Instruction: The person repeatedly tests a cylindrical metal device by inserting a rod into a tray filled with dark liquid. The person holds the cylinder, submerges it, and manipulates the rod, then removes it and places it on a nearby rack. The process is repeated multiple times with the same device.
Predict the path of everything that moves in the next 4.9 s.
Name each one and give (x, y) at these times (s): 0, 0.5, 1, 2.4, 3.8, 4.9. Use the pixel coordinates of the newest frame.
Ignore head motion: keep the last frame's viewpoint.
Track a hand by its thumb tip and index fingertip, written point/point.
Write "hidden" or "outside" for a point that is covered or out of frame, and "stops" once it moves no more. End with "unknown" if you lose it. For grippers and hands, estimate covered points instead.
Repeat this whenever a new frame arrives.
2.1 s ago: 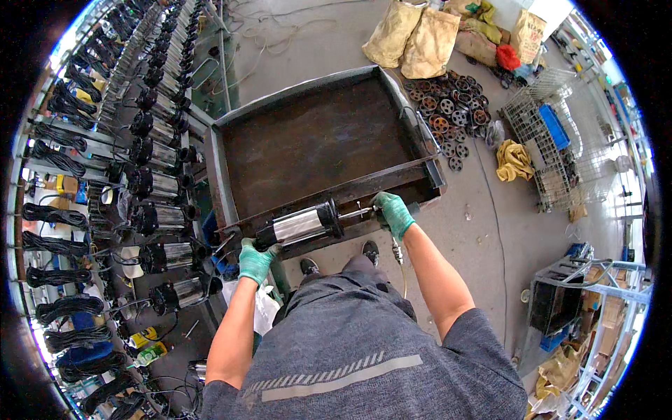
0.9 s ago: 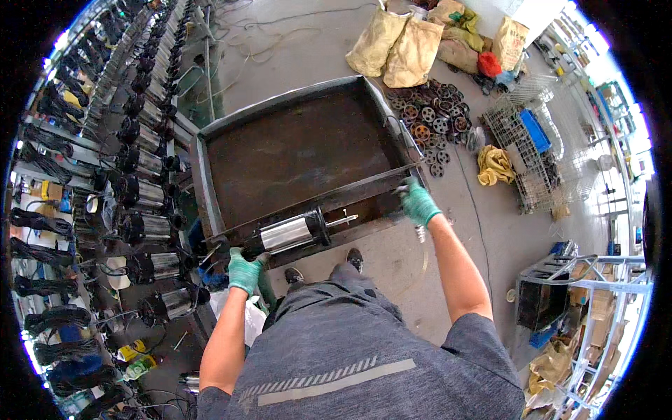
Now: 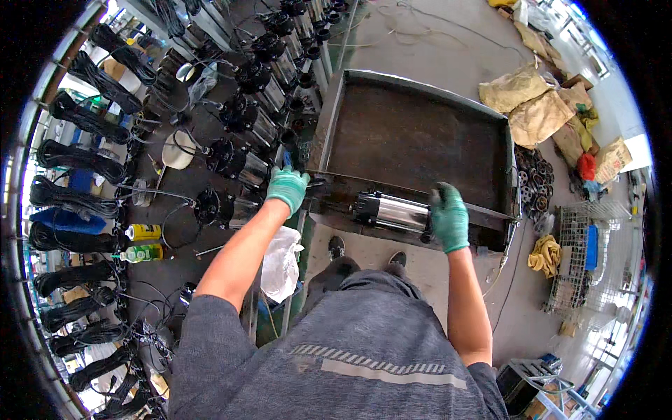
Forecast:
left hand: (300, 185)/(302, 181) (309, 179)/(306, 174) (326, 195)/(329, 195) (337, 205)/(339, 197) (332, 200)/(330, 187) (328, 207)/(328, 199)

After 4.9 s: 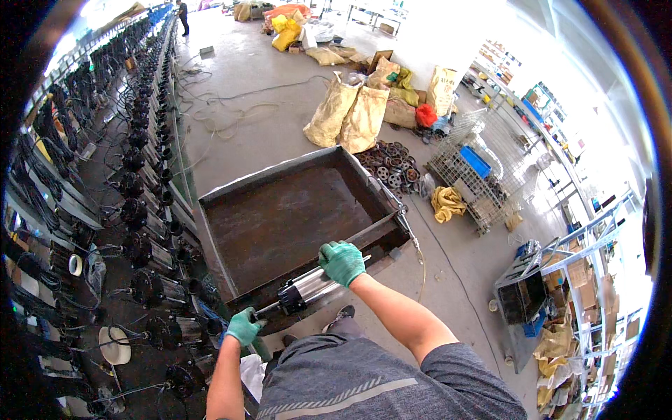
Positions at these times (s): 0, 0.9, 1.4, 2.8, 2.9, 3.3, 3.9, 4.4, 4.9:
left hand: (263, 321)/(258, 315) (260, 318)/(254, 311) (253, 315)/(254, 303) (461, 240)/(439, 219) (491, 224)/(477, 196) (515, 230)/(510, 189) (449, 247)/(443, 205) (431, 235)/(429, 187) (344, 264)/(341, 219)
right hand: (322, 254)/(327, 254) (321, 255)/(326, 253) (320, 256)/(325, 254) (555, 194)/(558, 175) (562, 193)/(565, 174) (572, 201)/(575, 184) (571, 200)/(573, 183) (563, 189)/(564, 171) (565, 192)/(565, 175)

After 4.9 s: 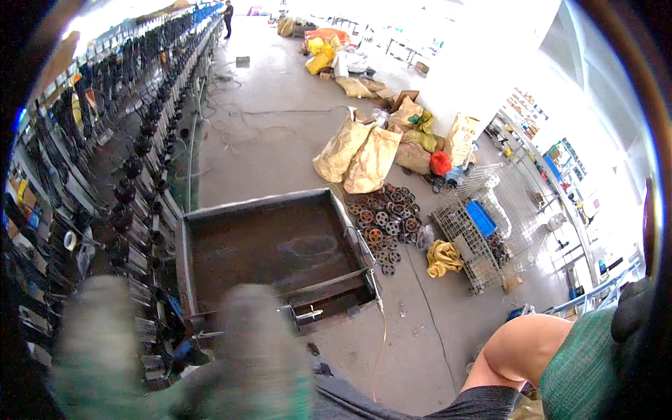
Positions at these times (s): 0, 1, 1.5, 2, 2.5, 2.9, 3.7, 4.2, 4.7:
steel cylindrical pump motor with black ends and cable: (288, 318) (288, 318) (288, 318) (288, 318) (230, 315) (239, 314) (250, 317) (268, 317) (268, 317)
metal air tool with yellow hose: (375, 287) (375, 287) (374, 285) (251, 325) (193, 341) (199, 340) (197, 340) (281, 309) (379, 286)
left hand: (187, 337)/(186, 304) (225, 352)/(222, 327) (245, 348)/(243, 338) (239, 320)/(236, 309) (185, 328)/(188, 334) (195, 327)/(198, 334) (191, 328)/(196, 333) (255, 298)/(258, 289) (217, 359)/(213, 354)
right hand: (538, 299)/(546, 277) (464, 283)/(468, 261) (369, 295)/(372, 297) (264, 350)/(259, 337) (277, 296)/(278, 293) (280, 295)/(282, 293) (277, 298)/(279, 294) (303, 335)/(304, 322) (382, 302)/(385, 297)

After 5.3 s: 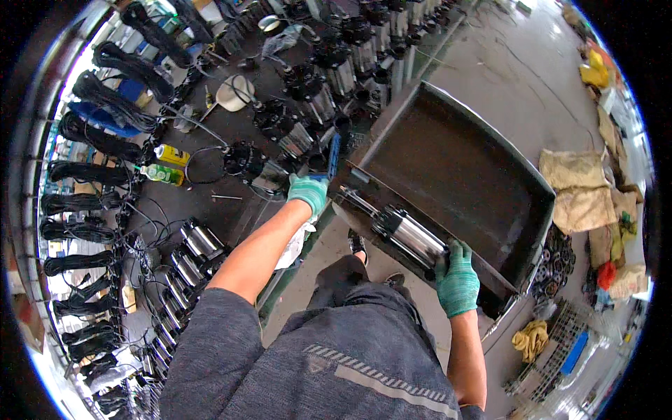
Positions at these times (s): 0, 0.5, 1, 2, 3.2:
steel cylindrical pump motor with black ends and cable: (417, 240) (439, 235) (480, 204) (446, 188) (446, 193)
left hand: (324, 199)/(321, 183) (252, 222)/(255, 204) (379, 163)/(387, 160) (376, 161)/(373, 159) (375, 164)/(369, 162)
right hand: (445, 260)/(453, 248) (479, 254)/(478, 252) (503, 222)/(508, 218) (477, 215)/(483, 205) (498, 251)/(497, 259)

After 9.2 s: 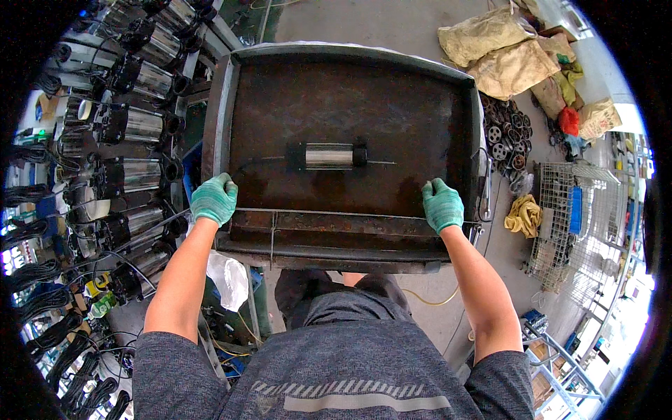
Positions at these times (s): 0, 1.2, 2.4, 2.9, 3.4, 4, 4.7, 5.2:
steel cylindrical pump motor with black ends and cable: (329, 156) (328, 157) (326, 156) (323, 156) (340, 163) (309, 268) (311, 243) (315, 235)
left hand: (230, 182)/(228, 180) (231, 183)/(227, 180) (236, 181)/(232, 183) (241, 182)/(237, 185) (203, 165)/(210, 167) (113, 264)/(129, 263) (207, 271)/(197, 259) (235, 231)/(238, 218)
right hand: (428, 184)/(432, 189) (428, 184)/(432, 187) (427, 184)/(434, 184) (362, 156)/(377, 144) (389, 149)/(391, 128) (367, 239)/(372, 231) (344, 246)/(351, 225) (343, 231)/(352, 219)

